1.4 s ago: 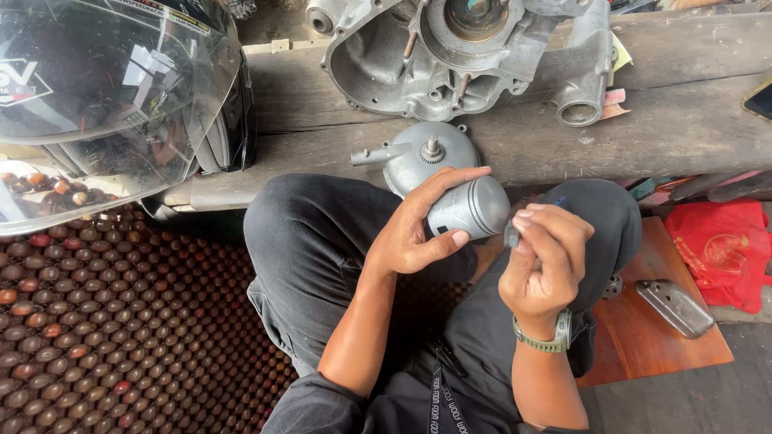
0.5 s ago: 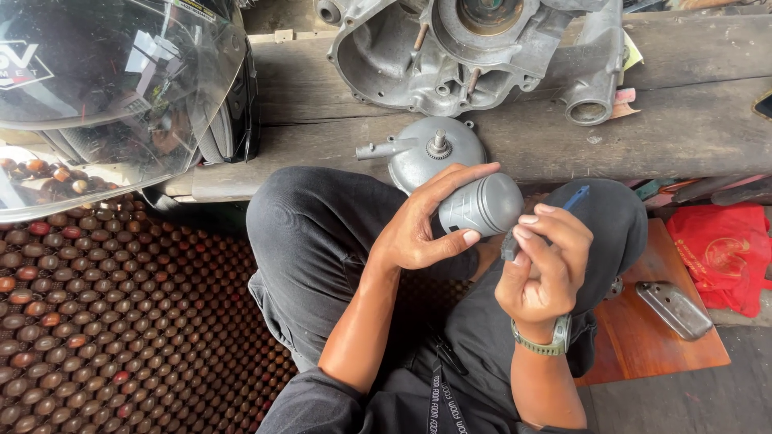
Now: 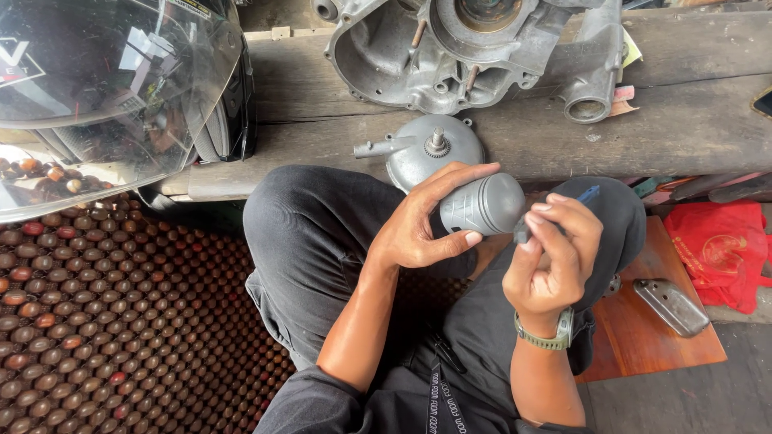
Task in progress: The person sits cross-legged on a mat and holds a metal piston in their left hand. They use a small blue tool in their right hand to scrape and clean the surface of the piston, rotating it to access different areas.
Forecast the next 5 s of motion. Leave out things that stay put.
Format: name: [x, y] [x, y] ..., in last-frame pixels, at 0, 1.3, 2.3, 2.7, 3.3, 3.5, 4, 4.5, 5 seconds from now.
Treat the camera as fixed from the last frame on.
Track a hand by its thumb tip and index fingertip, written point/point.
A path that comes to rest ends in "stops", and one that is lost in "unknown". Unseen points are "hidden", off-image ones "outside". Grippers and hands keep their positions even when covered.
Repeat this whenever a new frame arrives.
right hand: [530, 228]/[525, 211] [513, 243]/[507, 228] [526, 244]/[524, 228] [525, 245]/[522, 229] [534, 234]/[536, 216] [530, 234]/[530, 217] [535, 233]/[535, 215] [520, 243]/[514, 228] [533, 233]/[530, 214]

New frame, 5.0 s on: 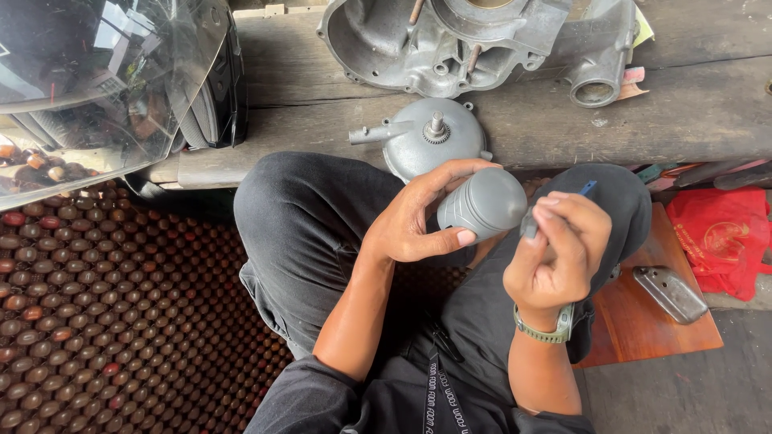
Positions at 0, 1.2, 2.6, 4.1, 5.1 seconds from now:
gray metal piston: [484, 205] [483, 212] [474, 202] [466, 211] [463, 209]
small blue tool with gray tip: [555, 211] [556, 214] [555, 219] [528, 229] [518, 234]
left hand: [471, 240]/[492, 167] [475, 249]/[497, 171] [436, 214]/[479, 153] [434, 199]/[476, 169] [430, 194]/[476, 169]
right hand: [537, 223]/[534, 204] [541, 227]/[539, 207] [541, 242]/[556, 222] [525, 232]/[524, 211] [518, 233]/[512, 215]

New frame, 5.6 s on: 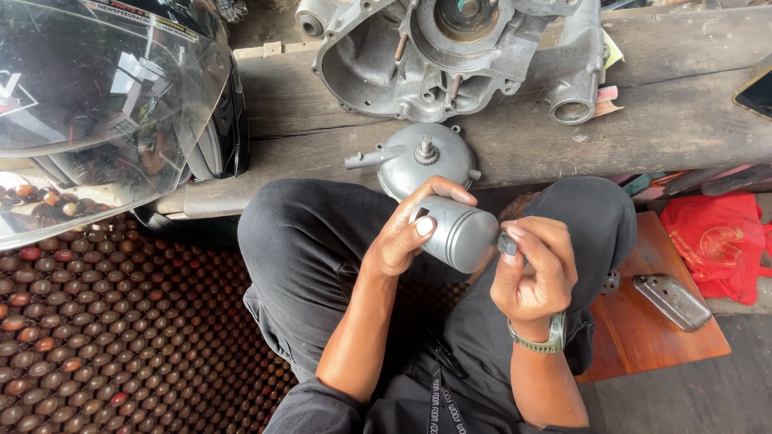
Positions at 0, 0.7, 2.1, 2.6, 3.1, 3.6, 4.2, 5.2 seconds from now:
small blue tool with gray tip: [514, 242] [499, 249] [513, 242] [514, 245] [507, 249] [498, 253] [504, 248] [512, 245]
left hand: [427, 224]/[466, 196] [418, 211]/[459, 185] [425, 219]/[467, 195] [429, 223]/[470, 198] [424, 220]/[464, 196] [418, 212]/[459, 185] [422, 221]/[463, 198] [425, 220]/[465, 193]
right hand: [512, 242]/[508, 224] [497, 246]/[492, 229] [509, 242]/[505, 224] [511, 244]/[510, 225] [503, 248]/[503, 228] [495, 253]/[493, 234] [502, 246]/[498, 229] [507, 245]/[508, 224]

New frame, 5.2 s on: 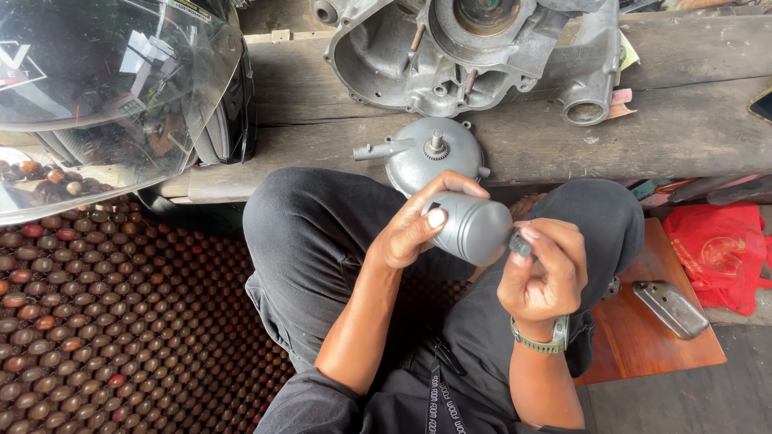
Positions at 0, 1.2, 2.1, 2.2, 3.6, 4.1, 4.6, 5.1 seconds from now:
gray metal piston: [469, 228] [466, 230] [472, 220] [473, 212] [485, 209] stops
small blue tool with gray tip: [526, 244] [523, 243] [530, 237] [523, 245] [540, 235] [520, 248] [531, 233] [505, 248]
left hand: [439, 214]/[479, 189] [438, 212]/[478, 193] [442, 213]/[475, 182] [441, 211]/[471, 175] [488, 249]/[486, 161] [496, 242]/[490, 167] [497, 242]/[483, 172] [498, 238]/[487, 162]
right hand: [521, 243]/[523, 222] [521, 244]/[518, 223] [529, 238]/[528, 216] [523, 245]/[523, 223] [537, 237]/[541, 216] [520, 244]/[523, 226] [529, 233]/[533, 216] [505, 243]/[514, 234]

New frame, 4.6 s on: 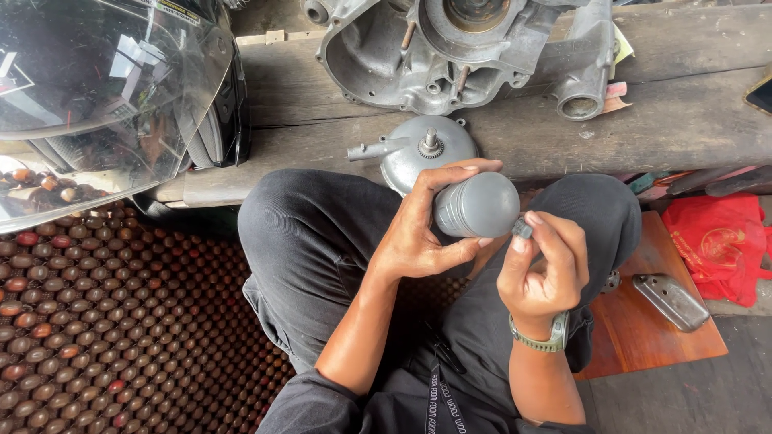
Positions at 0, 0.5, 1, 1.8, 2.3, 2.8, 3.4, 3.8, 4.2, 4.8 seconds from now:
gray metal piston: [478, 206] [479, 202] [483, 205] [481, 200] [479, 197] [479, 196] [481, 195] [479, 197] [471, 194] [467, 194]
small blue tool with gray tip: [526, 229] [500, 245] [523, 232] [506, 243] [515, 229] [512, 231] [528, 221] [524, 217] [514, 218] [529, 218]
left hand: [492, 240]/[476, 169] [492, 235]/[480, 159] [494, 238]/[484, 163] [491, 223]/[476, 166] [489, 213]/[470, 166] [493, 210]/[474, 167] [497, 245]/[477, 152] [467, 214]/[481, 159] [453, 197]/[472, 161] [450, 198]/[470, 160]
right hand: [524, 229]/[528, 213] [500, 241]/[509, 231] [524, 230]/[531, 218] [511, 240]/[515, 226] [520, 229]/[523, 216] [516, 233]/[520, 218] [529, 224]/[537, 210] [522, 222]/[531, 209] [504, 225]/[515, 211] [505, 222]/[509, 211]

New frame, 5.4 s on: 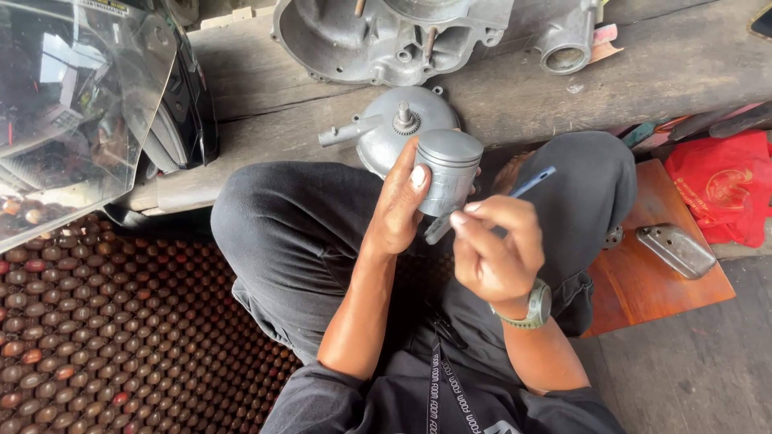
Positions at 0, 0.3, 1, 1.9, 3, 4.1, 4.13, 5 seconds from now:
small blue tool with gray tip: [490, 205] [503, 192] [510, 185] [497, 198] [494, 200] [488, 199] [490, 196] [489, 188]
left hand: [422, 170]/[457, 138] [426, 173]/[454, 135] [437, 180]/[456, 138] [443, 183]/[454, 137] [442, 188]/[457, 140] [425, 179]/[446, 137] stops
right hand: [463, 212]/[450, 211] [486, 193]/[483, 193] [501, 186]/[495, 183] [470, 205]/[471, 200] [480, 201]/[479, 199] [478, 204]/[478, 186] [483, 200]/[483, 182] [490, 194]/[486, 169]

